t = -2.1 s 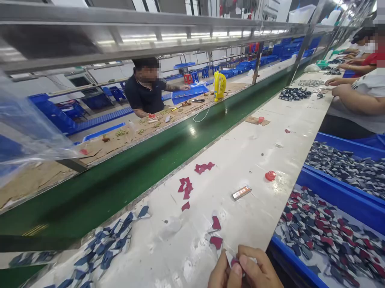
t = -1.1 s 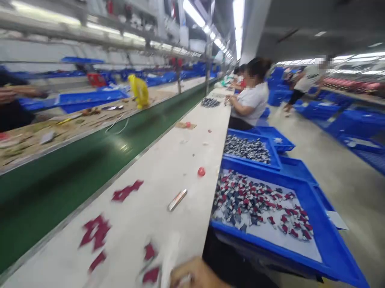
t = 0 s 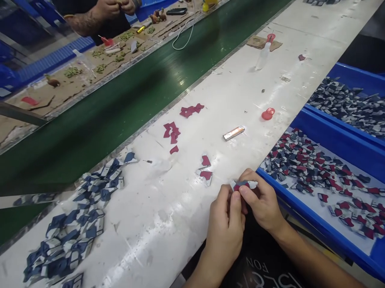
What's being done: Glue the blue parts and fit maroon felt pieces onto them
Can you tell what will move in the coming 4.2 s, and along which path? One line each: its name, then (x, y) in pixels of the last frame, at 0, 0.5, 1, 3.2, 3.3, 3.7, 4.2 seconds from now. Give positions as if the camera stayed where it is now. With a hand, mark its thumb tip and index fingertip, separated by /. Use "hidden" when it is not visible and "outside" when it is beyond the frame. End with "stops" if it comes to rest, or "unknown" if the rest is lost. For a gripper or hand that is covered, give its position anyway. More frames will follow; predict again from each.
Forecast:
clear glue bottle: (161, 167) (161, 167) (161, 167) (161, 167) (161, 167) (174, 176) hidden
blue-gray part with maroon felt: (242, 186) (251, 169) (242, 182) hidden hidden hidden hidden
blue-gray part with maroon felt: (206, 176) (207, 175) (231, 182) hidden hidden hidden hidden
left hand: (237, 191)/(238, 209) (214, 180)/(209, 172) (228, 199)/(238, 181) (129, 171)/(108, 161) (134, 167)/(118, 158) (167, 186)/(162, 175) (183, 203)/(176, 187)
right hand: (237, 187)/(240, 193) (253, 169)/(251, 162) (241, 179)/(238, 178) unknown

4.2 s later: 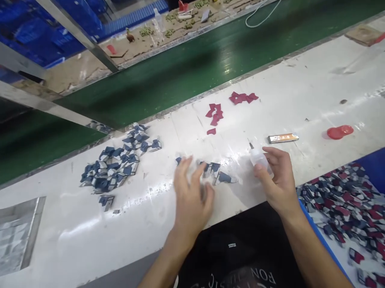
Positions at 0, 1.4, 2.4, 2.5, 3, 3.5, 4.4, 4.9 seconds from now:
clear glue bottle: hidden (274, 176) (257, 180) (262, 180) (259, 171) (257, 171) (257, 173) (256, 170)
blue and gray plastic part: (180, 161) (189, 165) stops
left hand: (207, 180)/(207, 163) (232, 189)/(225, 180) (234, 188)/(227, 183) stops

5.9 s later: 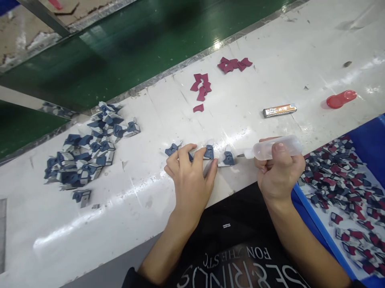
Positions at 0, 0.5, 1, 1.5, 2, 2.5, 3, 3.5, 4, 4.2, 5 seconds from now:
clear glue bottle: (275, 148) (248, 154) (247, 156) (252, 148) (246, 148) (268, 146) (276, 154) (242, 172) (241, 174) (248, 173) (239, 170)
blue and gray plastic part: (208, 153) (218, 163) (219, 162) (220, 163) (219, 163) (220, 156) stops
blue and gray plastic part: (191, 151) (191, 151) (191, 151) (191, 151) (191, 151) (191, 151) (195, 167) (211, 176) stops
left hand: (212, 161)/(207, 152) (221, 170)/(217, 163) (221, 170)/(216, 162) (221, 169)/(217, 163) (222, 169)/(217, 162) (222, 164)/(217, 157) (202, 173)/(194, 170) (216, 182)/(210, 178) stops
right hand: (274, 140)/(260, 147) (238, 151)/(241, 157) (237, 153)/(243, 162) (242, 145)/(246, 153) (235, 146)/(242, 154) (259, 143)/(256, 147) (269, 149)/(262, 150) (228, 174)/(232, 169) (228, 174)/(232, 171) (233, 171)/(238, 170) (227, 166)/(230, 165)

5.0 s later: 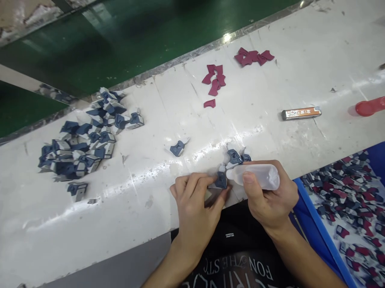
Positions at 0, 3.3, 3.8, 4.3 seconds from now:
clear glue bottle: (255, 177) hidden (195, 137) (195, 137)
blue and gray plastic part: (220, 181) hidden hidden (208, 160)
maroon felt piece: hidden hidden (251, 92) (257, 126)
right hand: (242, 171)/(245, 171) (248, 93)/(240, 90) (259, 94)/(248, 94) (268, 130)/(256, 129)

